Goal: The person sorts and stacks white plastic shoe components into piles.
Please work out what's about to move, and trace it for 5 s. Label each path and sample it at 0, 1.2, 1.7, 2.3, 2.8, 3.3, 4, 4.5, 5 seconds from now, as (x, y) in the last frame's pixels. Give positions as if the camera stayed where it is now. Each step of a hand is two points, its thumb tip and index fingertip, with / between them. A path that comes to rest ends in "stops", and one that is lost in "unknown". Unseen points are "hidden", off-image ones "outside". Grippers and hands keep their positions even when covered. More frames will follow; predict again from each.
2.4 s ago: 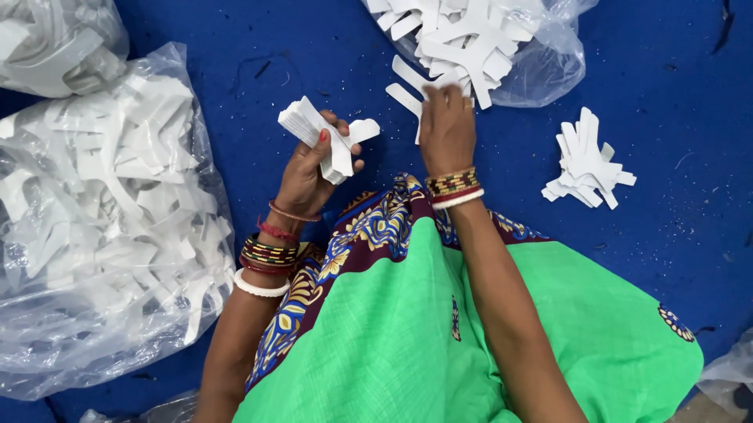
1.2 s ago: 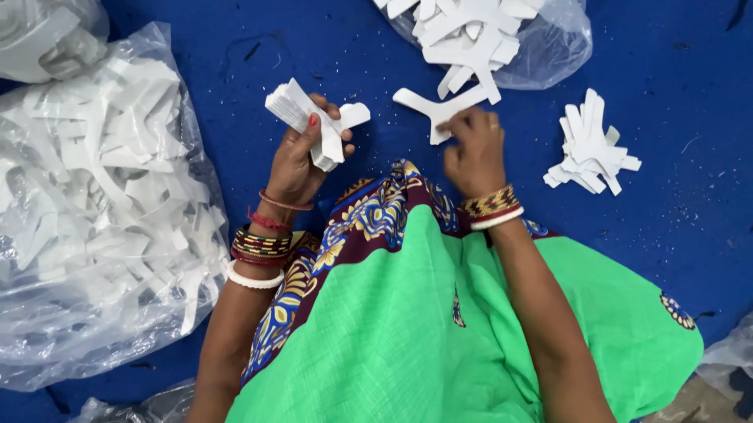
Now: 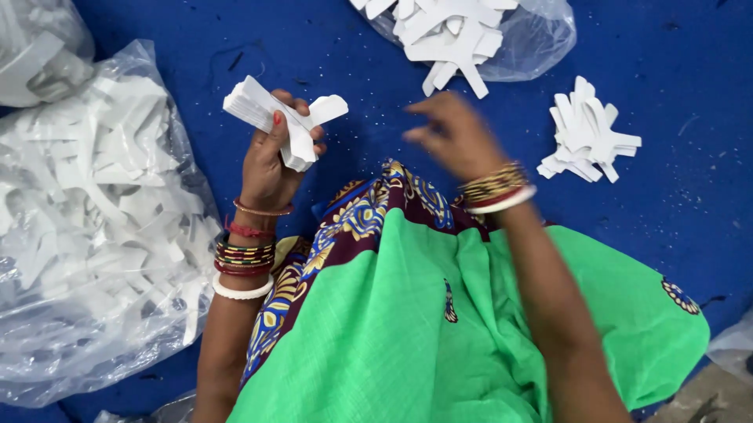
stack of white Y-shaped plastic pieces: (286, 120) (162, 76) (276, 6) outside (257, 29) (289, 71) (350, 93) (312, 95) (315, 95)
white Y-shaped plastic piece: (460, 53) (460, 53) (460, 53) (460, 53) (460, 53) (476, 65) (368, 89) hidden hidden
white Y-shaped plastic piece: hidden hidden hidden hidden hidden hidden hidden (441, 19) (448, 59)
left hand: (275, 113)/(288, 98) (97, 79)/(108, 36) outside outside (245, 17)/outside (282, 66)/(292, 44) (343, 86)/(360, 59) (309, 88)/(322, 67) (312, 90)/(323, 70)
right hand: (408, 138)/(410, 110) (268, 152)/(264, 129) (515, 126)/(521, 79) unknown

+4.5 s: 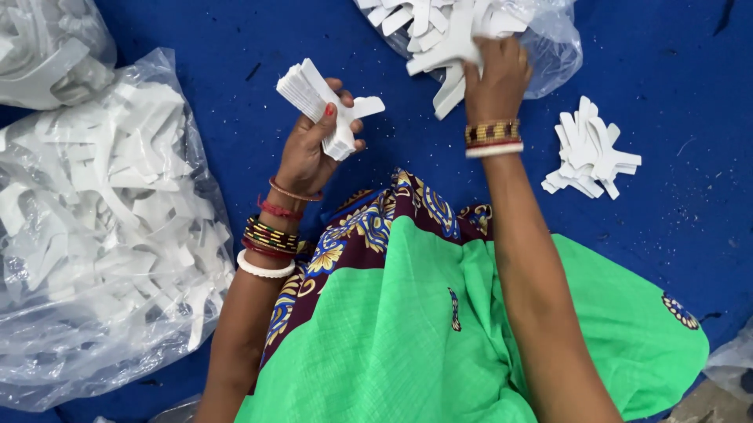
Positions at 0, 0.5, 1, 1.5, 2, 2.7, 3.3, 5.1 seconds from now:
stack of white Y-shaped plastic pieces: (329, 110) (332, 110) (337, 110) (332, 109) (330, 113) (395, 121) (346, 113) (344, 120)
white Y-shaped plastic piece: (458, 45) (463, 83) (600, 117) (593, 150) (593, 150) (593, 150) (593, 150) hidden
white Y-shaped plastic piece: hidden (459, 101) (459, 101) (459, 101) (467, 105) (472, 107) (474, 106) (606, 118)
left hand: (328, 103)/(340, 84) (330, 106)/(341, 87) (334, 105)/(344, 85) (328, 104)/(339, 84) (328, 106)/(338, 88) (396, 124)/(411, 100) (350, 114)/(354, 88) (343, 122)/(355, 93)
right hand: (465, 63)/(480, 38) (461, 102)/(471, 75) (589, 126)/(598, 124) (505, 116)/(515, 112) (457, 120)/(460, 107) (416, 114)/(420, 109) (465, 118)/(487, 116) outside

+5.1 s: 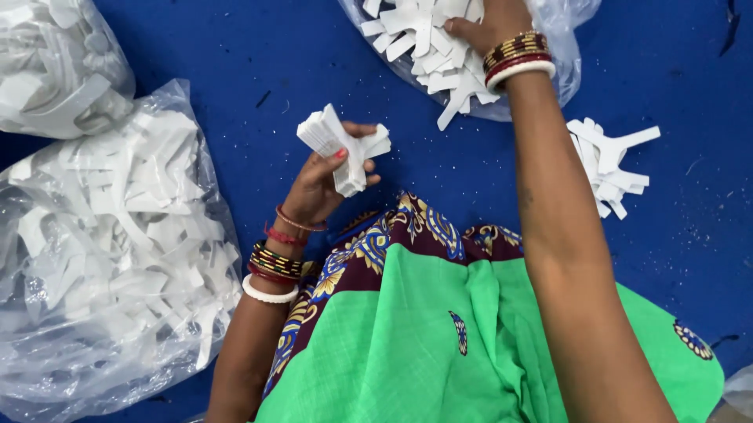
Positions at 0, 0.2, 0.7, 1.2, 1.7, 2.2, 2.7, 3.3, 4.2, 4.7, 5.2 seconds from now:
stack of white Y-shaped plastic pieces: (345, 148) (331, 145) (324, 138) (329, 143) (347, 150) (333, 143) stops
white Y-shaped plastic piece: hidden hidden hidden (463, 99) (364, 139) hidden hidden hidden hidden hidden hidden
white Y-shaped plastic piece: hidden hidden (439, 103) (437, 102) (437, 102) (440, 103) (501, 99) (572, 143) (572, 143) hidden hidden
white Y-shaped plastic piece: hidden hidden (429, 133) (429, 133) (429, 133) (429, 133) (429, 133) (429, 133) (426, 153) (571, 110) (581, 144)
left hand: (343, 150)/(355, 123) (334, 143)/(339, 129) (323, 134)/(332, 117) (328, 137)/(338, 119) (344, 145)/(354, 112) (325, 138)/(342, 122) (337, 144)/(341, 122) (334, 142)/(336, 120) (337, 142)/(341, 121) stops
right hand: (448, 24)/outside (440, 64)/(465, 13) (439, 130)/(456, 111) (460, 100)/(472, 90) (381, 131)/(387, 126) (423, 106)/(450, 90) (494, 117)/(509, 107) (466, 136)/(472, 122) (426, 146)/(438, 145) (582, 102)/(581, 104) (481, 126)/(487, 114)

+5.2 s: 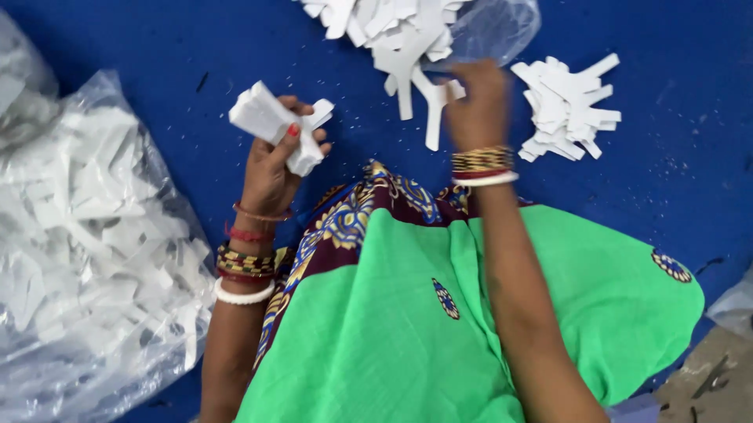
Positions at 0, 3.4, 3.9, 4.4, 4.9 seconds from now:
stack of white Y-shaped plastic pieces: (288, 127) (357, 73) (396, 75) (379, 75) (306, 134)
white Y-shaped plastic piece: (437, 95) (437, 95) (437, 95) (437, 95) (423, 132)
left hand: (294, 128)/(294, 104) (372, 77)/(379, 37) (398, 100)/(410, 82) (373, 90)/(390, 74) (315, 129)/(318, 110)

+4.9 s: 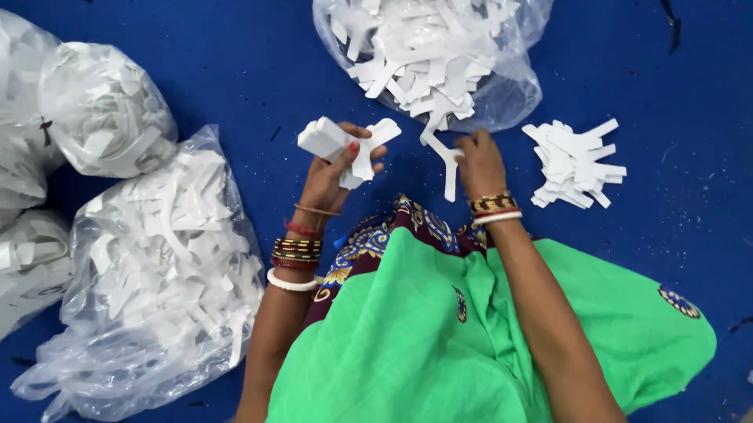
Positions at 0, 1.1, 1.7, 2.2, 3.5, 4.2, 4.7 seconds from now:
stack of white Y-shaped plastic pieces: (348, 148) (323, 141) (321, 142) (329, 142) (332, 154) (325, 150) (327, 150)
white Y-shaped plastic piece: hidden (432, 88) (432, 83) (431, 146) hidden hidden hidden
left hand: (355, 143)/(359, 129) (329, 134)/(328, 118) (330, 139)/(329, 122) (338, 139)/(339, 122) (338, 152)/(343, 136) (330, 147)/(332, 129) (333, 147)/(335, 129)
right hand: (456, 158)/(457, 141) (447, 124)/(447, 110) (427, 115)/(426, 95) (450, 134)/(443, 131) (441, 70)/(445, 50) (435, 146)/(457, 108) (454, 143)/(454, 127)

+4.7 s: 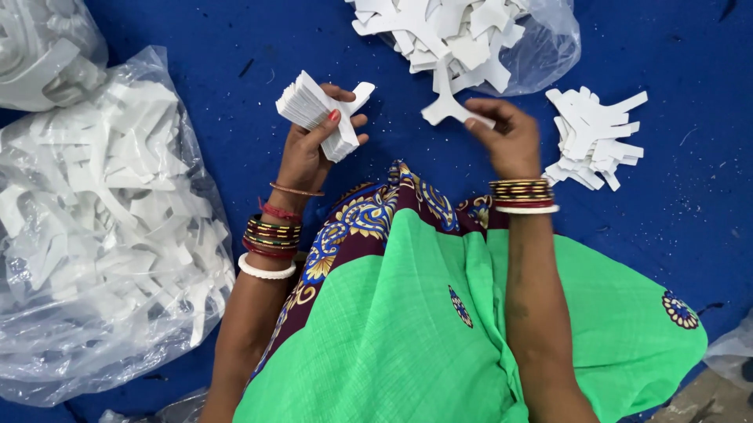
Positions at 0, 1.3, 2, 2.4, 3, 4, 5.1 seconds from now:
stack of white Y-shaped plastic pieces: (327, 115) (320, 120) (313, 119) (323, 124) (307, 123) (300, 121) (317, 121)
white Y-shaped plastic piece: hidden hidden (413, 33) (355, 99) hidden hidden hidden
white Y-shaped plastic piece: hidden hidden hidden (366, 8) (388, 18) (591, 114) (591, 114)
white Y-shaped plastic piece: hidden hidden hidden hidden hidden (486, 73) (462, 70)
left hand: (336, 113)/(339, 90) (333, 119)/(334, 97) (324, 117)/(327, 94) (335, 127)/(335, 96) (314, 124)/(315, 100) (310, 116)/(307, 93) (332, 119)/(331, 96)
right hand: (470, 123)/(473, 103) (425, 52)/(433, 32) (419, 50)/(424, 33) (368, 110)/(371, 114) (393, 47)/(404, 25) (491, 87)/(507, 82) (468, 103)/(472, 90)

